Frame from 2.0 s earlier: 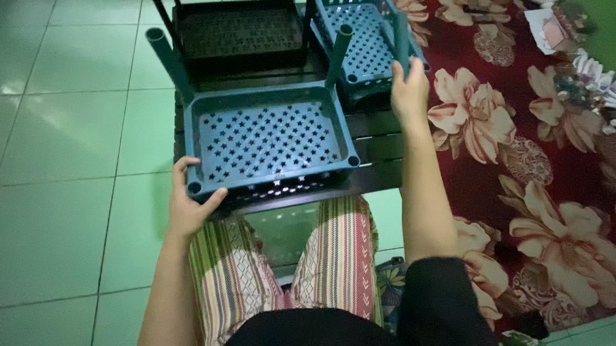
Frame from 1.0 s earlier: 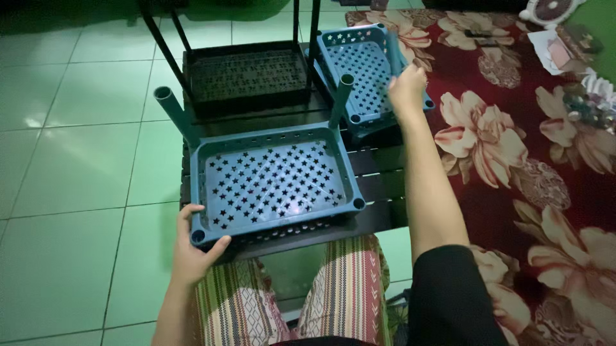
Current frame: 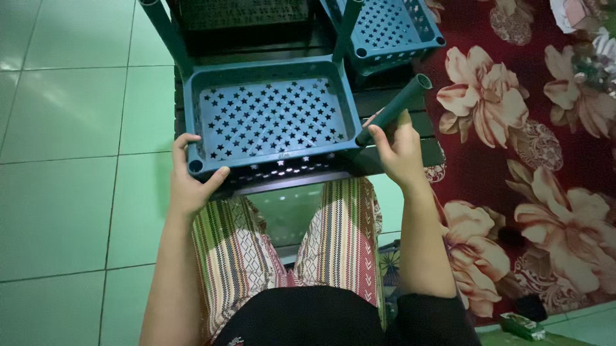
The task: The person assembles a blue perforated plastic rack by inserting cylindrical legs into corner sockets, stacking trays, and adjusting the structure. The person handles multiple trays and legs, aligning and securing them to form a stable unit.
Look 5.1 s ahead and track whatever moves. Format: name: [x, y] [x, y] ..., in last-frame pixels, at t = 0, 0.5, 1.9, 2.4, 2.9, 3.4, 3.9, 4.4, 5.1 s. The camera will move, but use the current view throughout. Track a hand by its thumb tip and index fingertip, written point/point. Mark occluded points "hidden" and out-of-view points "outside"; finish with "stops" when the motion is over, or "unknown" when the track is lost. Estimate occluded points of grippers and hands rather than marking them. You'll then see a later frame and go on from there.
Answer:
blue plastic tube leg: [393, 110] [390, 110] [375, 109] [374, 107] [370, 109] [371, 102] [369, 107] [369, 109] [371, 114]
right hand: [372, 127]/[380, 117] [370, 125]/[375, 117] [357, 93]/[360, 103] [357, 96]/[359, 105] [353, 99]/[356, 109] [353, 102]/[361, 99] [348, 103]/[353, 119] [347, 104]/[353, 121] [394, 63]/[394, 34]

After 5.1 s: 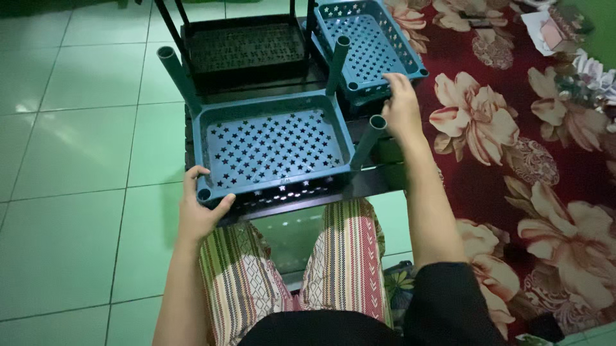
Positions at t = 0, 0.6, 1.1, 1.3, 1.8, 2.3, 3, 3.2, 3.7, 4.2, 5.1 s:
blue perforated plastic tray: [369, 46] [369, 46] [488, 112] [461, 160] [432, 143] [429, 142] [409, 144] stops
blue plastic tube leg: hidden hidden hidden [435, 159] [435, 159] [435, 159] [435, 159] [406, 168] [404, 169] [404, 158] [362, 57]
right hand: [387, 101]/[385, 77] [373, 84]/[373, 83] [445, 148]/[445, 139] [422, 183]/[422, 173] [378, 163]/[376, 153] [364, 144]/[364, 137] [421, 145]/[413, 137] [428, 153]/[419, 149] [428, 160]/[417, 151] [418, 167]/[414, 153] [371, 70]/[366, 71]

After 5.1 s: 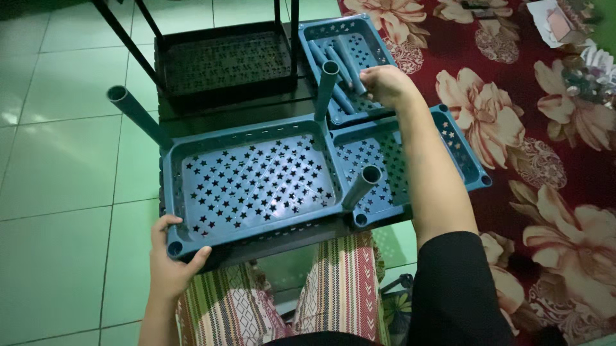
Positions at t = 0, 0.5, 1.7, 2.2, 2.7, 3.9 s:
blue plastic tube leg: [349, 65] [350, 65] [415, 166] [378, 75] [342, 54] [343, 33]
blue plastic tube leg: [339, 96] [341, 82] [397, 180] [369, 84] hidden hidden
right hand: [361, 75]/[355, 77] [345, 108]/[360, 97] [389, 172]/[390, 151] [365, 95]/[381, 79] [339, 62]/[344, 68] [347, 61]/[342, 61]

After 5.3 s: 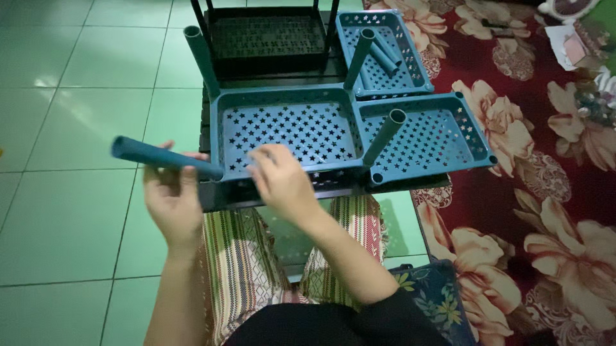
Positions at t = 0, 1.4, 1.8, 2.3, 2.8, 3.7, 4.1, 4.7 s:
blue plastic tube leg: [166, 158] [194, 157] [193, 156] [194, 155] [195, 156] [201, 160] [197, 157] [195, 149]
left hand: [194, 166]/[171, 145] [207, 169]/[196, 150] [208, 168]/[197, 147] [209, 166]/[198, 147] [208, 169]/[200, 151] [209, 173]/[211, 163] [205, 169]/[205, 156] [210, 140]/[213, 154]
right hand: [251, 171]/[252, 156] [261, 168]/[273, 172] [261, 167]/[272, 170] [262, 165]/[274, 171] [262, 167]/[275, 172] [260, 167]/[270, 171] stops

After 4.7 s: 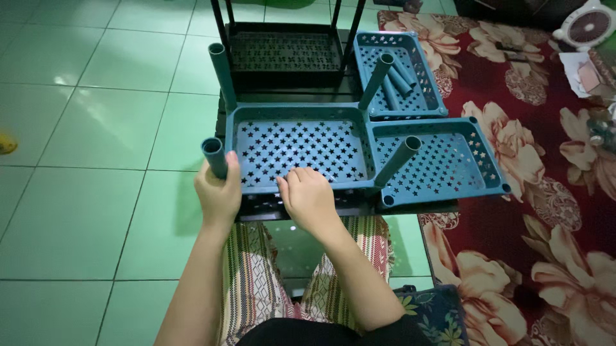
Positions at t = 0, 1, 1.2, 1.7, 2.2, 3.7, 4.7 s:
blue plastic tube leg: [218, 161] [212, 161] [212, 157] [211, 158] [215, 160] [227, 154] [423, 163]
left hand: [233, 154]/[235, 168] [230, 161]/[228, 170] [231, 158]/[228, 165] [229, 161]/[228, 166] [231, 163]/[229, 167] [238, 194]/[225, 164] [237, 197]/[228, 169]
right hand: [278, 180]/[289, 185] [277, 181]/[288, 186] [276, 182]/[287, 187] [276, 183]/[288, 189] [276, 182]/[287, 187] [194, 138]/[202, 146] [446, 203]/[456, 187]

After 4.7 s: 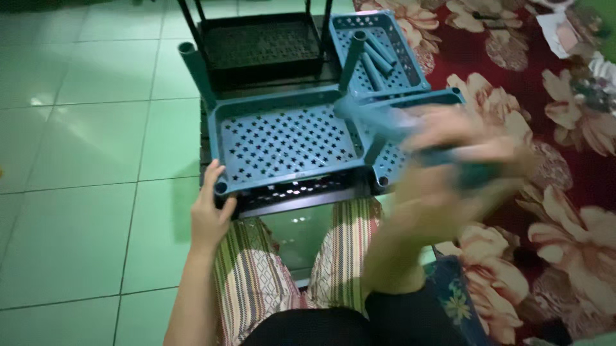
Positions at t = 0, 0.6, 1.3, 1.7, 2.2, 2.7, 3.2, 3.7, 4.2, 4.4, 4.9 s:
blue plastic tube leg: [409, 135] [401, 145] stops
blue plastic tube leg: [372, 72] [372, 72] [369, 62] [367, 67] [414, 24] [261, 195] [147, 195] [161, 184] [187, 179] [188, 174] [192, 176]
left hand: [233, 195]/[221, 168] [233, 195]/[222, 167] [235, 192]/[222, 165] [234, 192]/[221, 165] [231, 192]/[217, 166] [242, 201]/[193, 175] [179, 193]/[176, 181] [190, 176]/[188, 160] [212, 180]/[208, 167] [212, 179]/[209, 169] [217, 171]/[210, 172]
right hand: [435, 169]/[443, 152] [397, 99]/[406, 94] [353, 88]/[369, 78] [357, 84]/[368, 80] [411, 42]/[423, 18] [271, 181]/[268, 164] [251, 180]/[263, 164] [256, 180]/[271, 183] stops

